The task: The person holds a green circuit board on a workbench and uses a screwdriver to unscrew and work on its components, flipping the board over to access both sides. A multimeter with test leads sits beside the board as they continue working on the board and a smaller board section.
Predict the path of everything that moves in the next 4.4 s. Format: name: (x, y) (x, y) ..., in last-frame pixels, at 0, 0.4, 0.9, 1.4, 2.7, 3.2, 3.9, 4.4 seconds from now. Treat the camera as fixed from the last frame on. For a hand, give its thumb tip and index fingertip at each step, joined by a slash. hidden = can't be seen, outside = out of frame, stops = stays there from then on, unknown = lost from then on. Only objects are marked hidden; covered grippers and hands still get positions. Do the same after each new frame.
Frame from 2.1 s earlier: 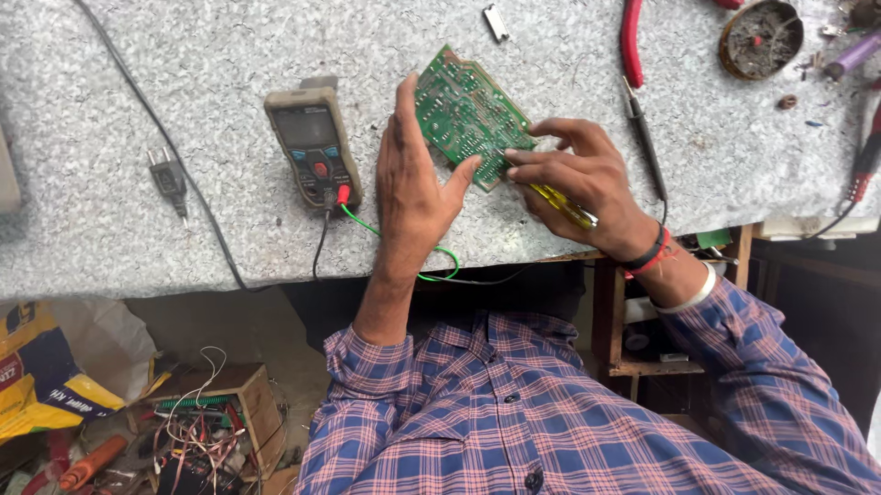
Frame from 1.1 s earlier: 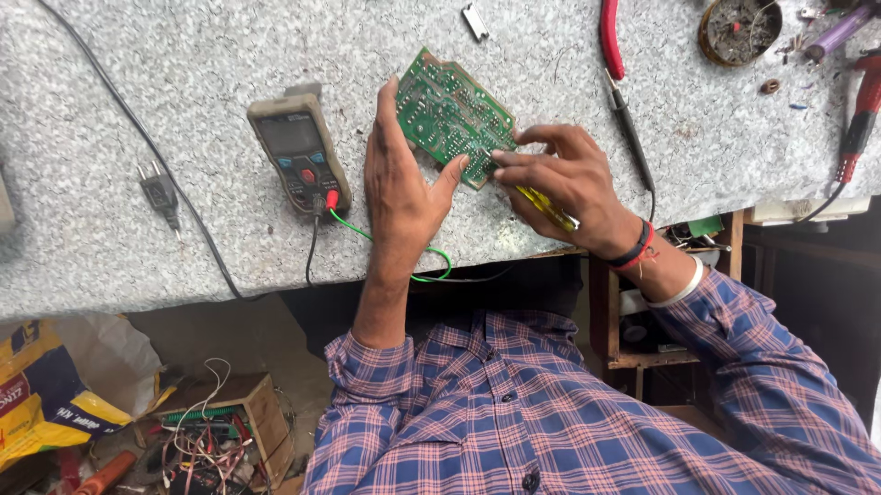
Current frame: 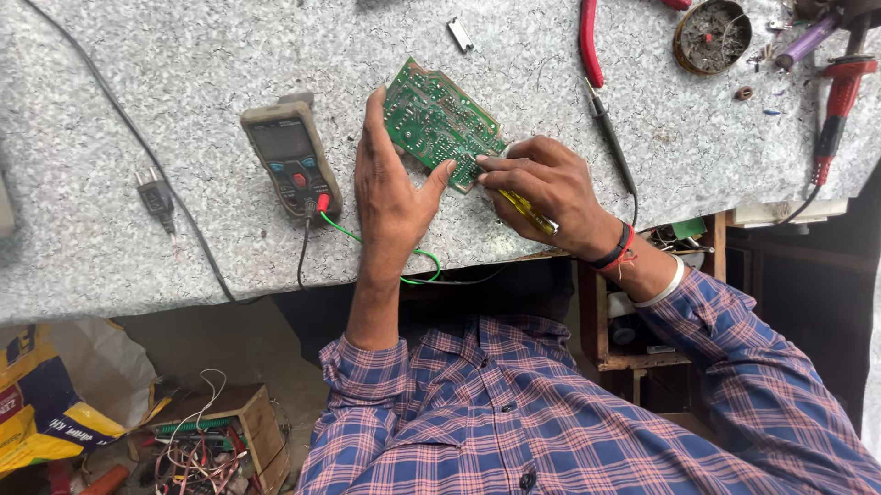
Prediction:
green circuit board: (440, 122) (441, 121) (440, 125) (441, 129) (459, 151) (454, 136) (474, 127) (454, 147)
yellow-handled screwdriver: (518, 202) (515, 197) (514, 194) (524, 188) (548, 190) (544, 169) (557, 173) (533, 177)
left hand: (456, 164)/(375, 89) (456, 162)/(375, 87) (454, 165)/(375, 88) (455, 168)/(377, 89) (438, 160)/(399, 143) (434, 152)/(393, 138) (419, 154)/(336, 103) (413, 158)/(341, 97)
right hand: (490, 195)/(484, 179) (493, 194)/(484, 176) (490, 193)/(483, 177) (494, 194)/(495, 169) (518, 160)/(522, 151) (533, 145)/(514, 119) (538, 134)/(547, 121) (525, 154)/(515, 129)

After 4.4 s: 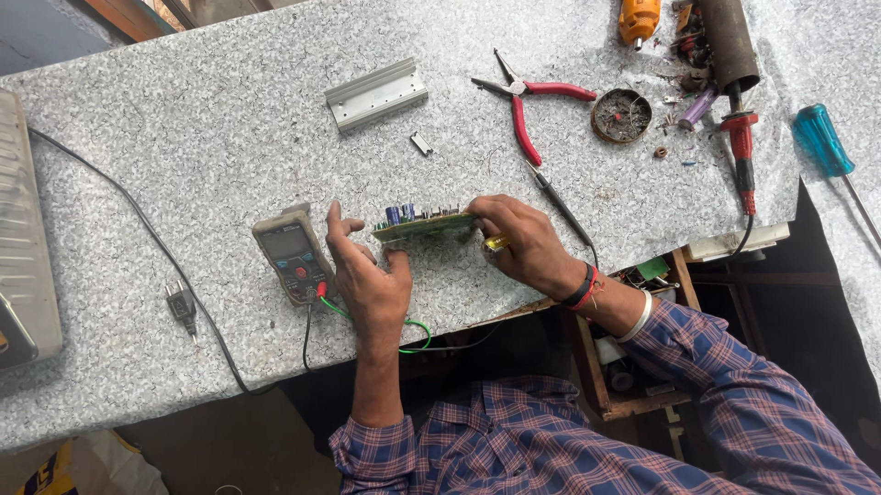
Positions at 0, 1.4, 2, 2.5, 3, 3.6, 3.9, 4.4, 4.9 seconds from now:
green circuit board: (427, 228) (417, 226) (407, 225) (414, 223) (423, 226) (421, 216) stops
left hand: (396, 242)/(331, 203) (440, 252)/(351, 198) (420, 245)/(320, 204) (426, 250)/(335, 199) (444, 263)/(352, 201) (424, 245)/(350, 194) (431, 250)/(363, 194) (442, 256)/(397, 202) (440, 252)/(393, 201)
right hand: (488, 226)/(473, 207) (464, 239)/(463, 211) (462, 249)/(463, 223) (462, 243)/(459, 204) (463, 239)/(464, 209) (462, 240)/(465, 210) (463, 241)/(464, 213) (462, 240)/(462, 211) (462, 238)/(460, 205)

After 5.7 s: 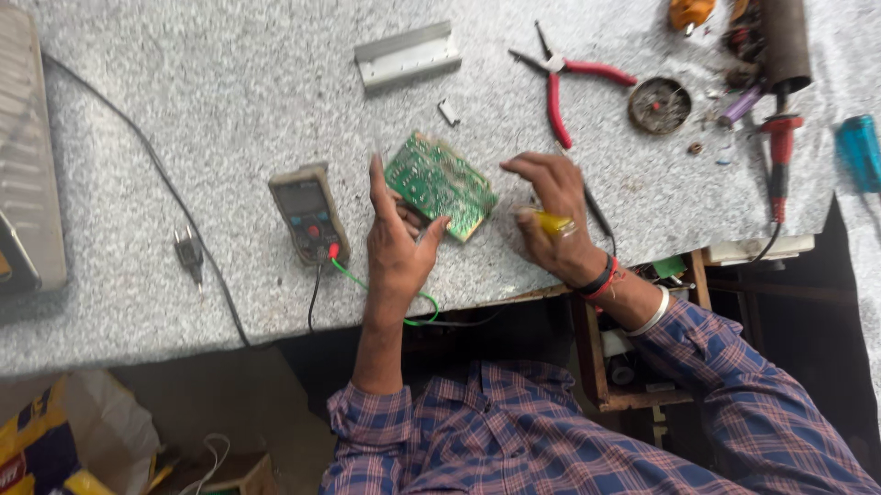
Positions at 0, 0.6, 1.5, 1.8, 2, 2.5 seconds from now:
yellow-handled screwdriver: (549, 220) (519, 211) (516, 223) (514, 227) (511, 229) (507, 249)
left hand: (446, 222)/(370, 159) (454, 227)/(364, 161) (460, 227)/(367, 162) (459, 226)/(366, 163) (459, 226)/(365, 163) (464, 234)/(371, 162)
right hand: (519, 208)/(511, 166) (495, 210)/(496, 187) (500, 222)/(489, 206) (495, 225)/(484, 212) (497, 229)/(484, 215) (491, 250)/(478, 235)

